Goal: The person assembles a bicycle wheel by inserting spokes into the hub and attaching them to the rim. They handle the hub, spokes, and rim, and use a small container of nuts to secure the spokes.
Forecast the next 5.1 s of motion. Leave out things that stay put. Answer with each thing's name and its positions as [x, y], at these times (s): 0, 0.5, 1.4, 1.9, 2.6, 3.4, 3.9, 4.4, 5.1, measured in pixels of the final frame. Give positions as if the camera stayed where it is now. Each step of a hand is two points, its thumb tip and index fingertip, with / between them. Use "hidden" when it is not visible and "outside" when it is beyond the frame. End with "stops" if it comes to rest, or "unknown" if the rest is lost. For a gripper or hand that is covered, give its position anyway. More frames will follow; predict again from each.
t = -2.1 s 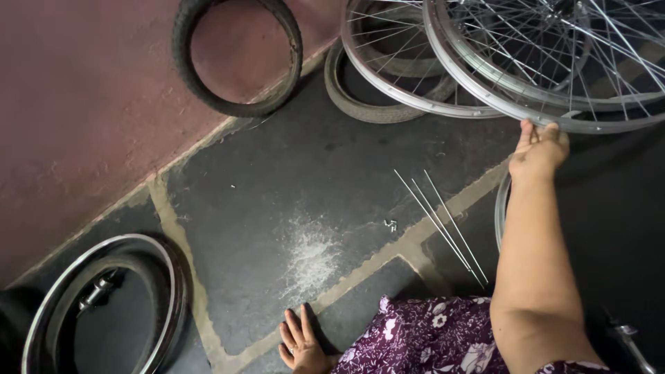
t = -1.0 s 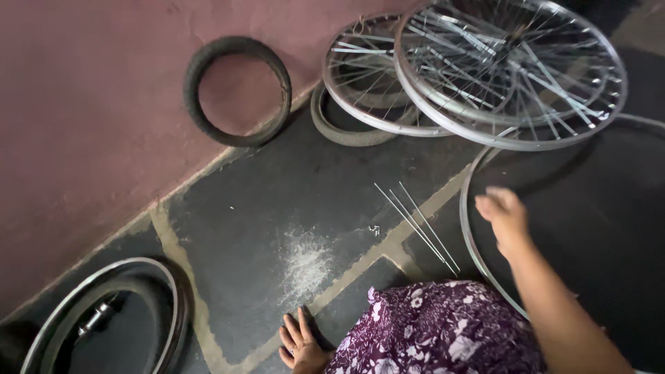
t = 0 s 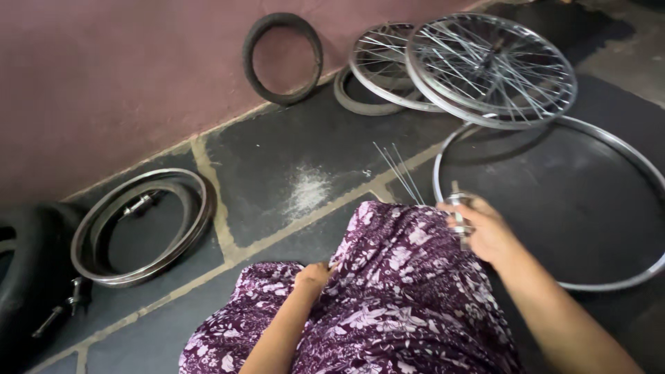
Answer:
silver bicycle hub: [459, 216] [447, 258] [300, 251] [295, 231] [299, 226] [299, 225] stops
bunch of thin metal spokes: [400, 173] [400, 173] [400, 173] [410, 166] [406, 157] [354, 189] [350, 206] [353, 207] [350, 218]
left hand: [343, 260]/[326, 267] [355, 297]/[350, 299] [304, 234]/[305, 238] [307, 227]/[299, 224] [312, 225]/[302, 216] [313, 224]/[302, 214] stops
right hand: [456, 204]/[451, 194] [455, 244]/[439, 239] [351, 181]/[348, 170] [393, 168]/[406, 163] [392, 155]/[399, 154] [324, 176]/[319, 176] [316, 180]/[314, 174] [321, 186]/[322, 183] [318, 196]/[322, 194]

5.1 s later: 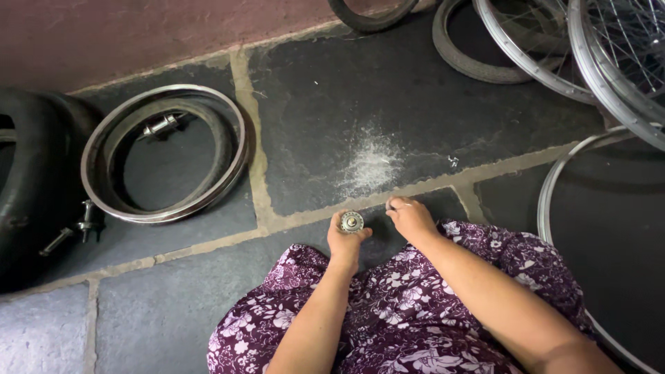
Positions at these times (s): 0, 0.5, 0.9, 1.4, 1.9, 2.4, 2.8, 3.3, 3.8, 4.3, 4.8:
bunch of thin metal spokes: [395, 209] [439, 215] [421, 221] [413, 223] [414, 228] [410, 223] [405, 219] [412, 209] [425, 234] [422, 241] [422, 241]
right hand: [383, 204]/[388, 202] [387, 205]/[391, 201] [382, 217]/[383, 214] [380, 224]/[379, 218] [378, 226]/[379, 218] [379, 224]/[377, 216] [377, 221]/[377, 214] [378, 213]/[381, 208] [375, 219]/[375, 212] [378, 220]/[378, 217] [378, 220]/[379, 218]

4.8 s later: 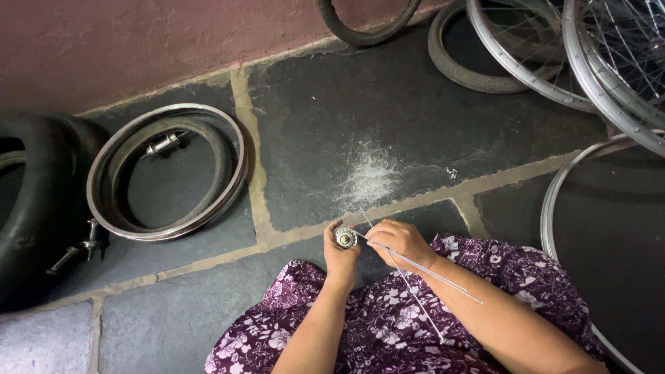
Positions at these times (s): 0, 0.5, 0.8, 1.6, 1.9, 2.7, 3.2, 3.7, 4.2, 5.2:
bunch of thin metal spokes: [412, 268] [412, 255] [405, 245] [382, 257] [379, 255] [390, 237] [389, 237] [390, 234] [392, 231] [398, 234]
left hand: [359, 248]/[341, 221] [358, 246]/[343, 227] [359, 248]/[350, 227] [353, 245]/[349, 219] [350, 243]/[347, 219] [346, 243]/[344, 226] [351, 247]/[355, 231] [362, 239]/[354, 227] [356, 235]/[348, 221] [355, 234]/[349, 217]
right hand: [370, 243]/[371, 241] [367, 242]/[367, 237] [367, 241]/[368, 235] [366, 236]/[363, 226] [364, 236]/[362, 227] [371, 228]/[373, 219] [371, 232]/[371, 224] [373, 230]/[372, 222] [375, 226]/[377, 219] [379, 224]/[381, 219]

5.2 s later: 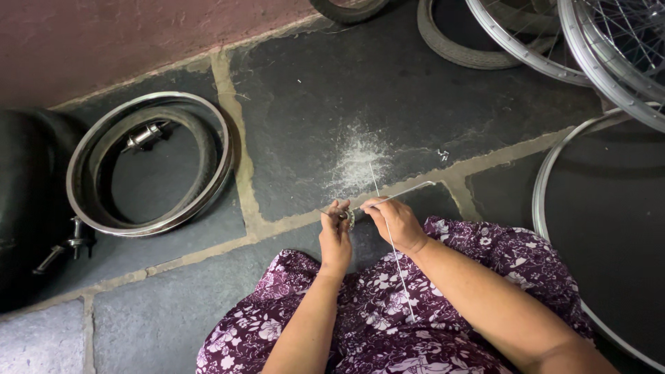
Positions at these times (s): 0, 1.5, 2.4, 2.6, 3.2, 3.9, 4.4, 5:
bunch of thin metal spokes: [387, 218] [370, 220] [376, 235] [376, 235] [370, 205] [376, 202] [355, 209] [345, 211]
right hand: [367, 209]/[369, 204] [371, 205]/[360, 190] [355, 221]/[355, 217] [354, 225]/[351, 212] [371, 204]/[367, 205] [370, 207]/[363, 210] [356, 219]/[353, 215] [361, 225]/[359, 219]

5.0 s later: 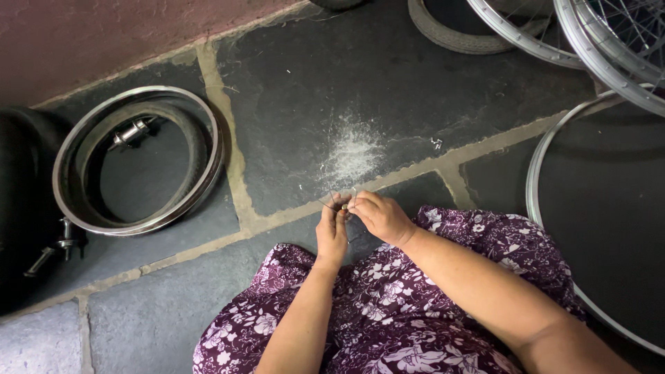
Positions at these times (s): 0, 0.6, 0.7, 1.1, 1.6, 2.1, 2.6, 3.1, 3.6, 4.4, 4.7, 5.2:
bunch of thin metal spokes: [338, 197] [319, 201] [318, 202] [315, 202] [312, 211] [328, 206] [330, 206] [313, 210] [314, 207] [320, 205] [317, 203] [324, 200]
left hand: [342, 211]/[339, 196] [340, 211]/[335, 196] [341, 209]/[335, 198] [328, 209]/[329, 199] [327, 212]/[328, 201] [345, 213]/[347, 207] [348, 214]/[347, 205] [336, 211]/[336, 202] stops
right hand: [354, 210]/[352, 205] [361, 220]/[353, 207] [366, 224]/[355, 214] [358, 234]/[357, 223] [343, 239]/[344, 215] [347, 222]/[354, 210] [343, 220]/[349, 205] [360, 222]/[359, 192] [360, 213]/[359, 214] [364, 218]/[362, 202] [358, 216]/[358, 210] [347, 221]/[354, 214]

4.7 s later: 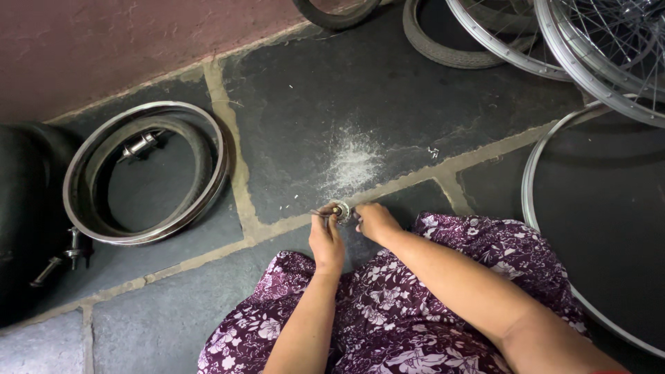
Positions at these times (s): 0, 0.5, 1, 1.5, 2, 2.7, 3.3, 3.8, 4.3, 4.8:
bunch of thin metal spokes: [319, 210] [326, 207] [328, 203] [337, 206] [337, 204] [329, 206] stops
right hand: [359, 224]/[358, 218] [348, 228]/[355, 221] [351, 224]/[351, 229] [349, 223]/[349, 215] [361, 207]/[354, 192] [353, 207]/[351, 199] [349, 208]/[349, 201] [349, 214]/[351, 205] [351, 218]/[352, 201] [351, 217]/[355, 198]

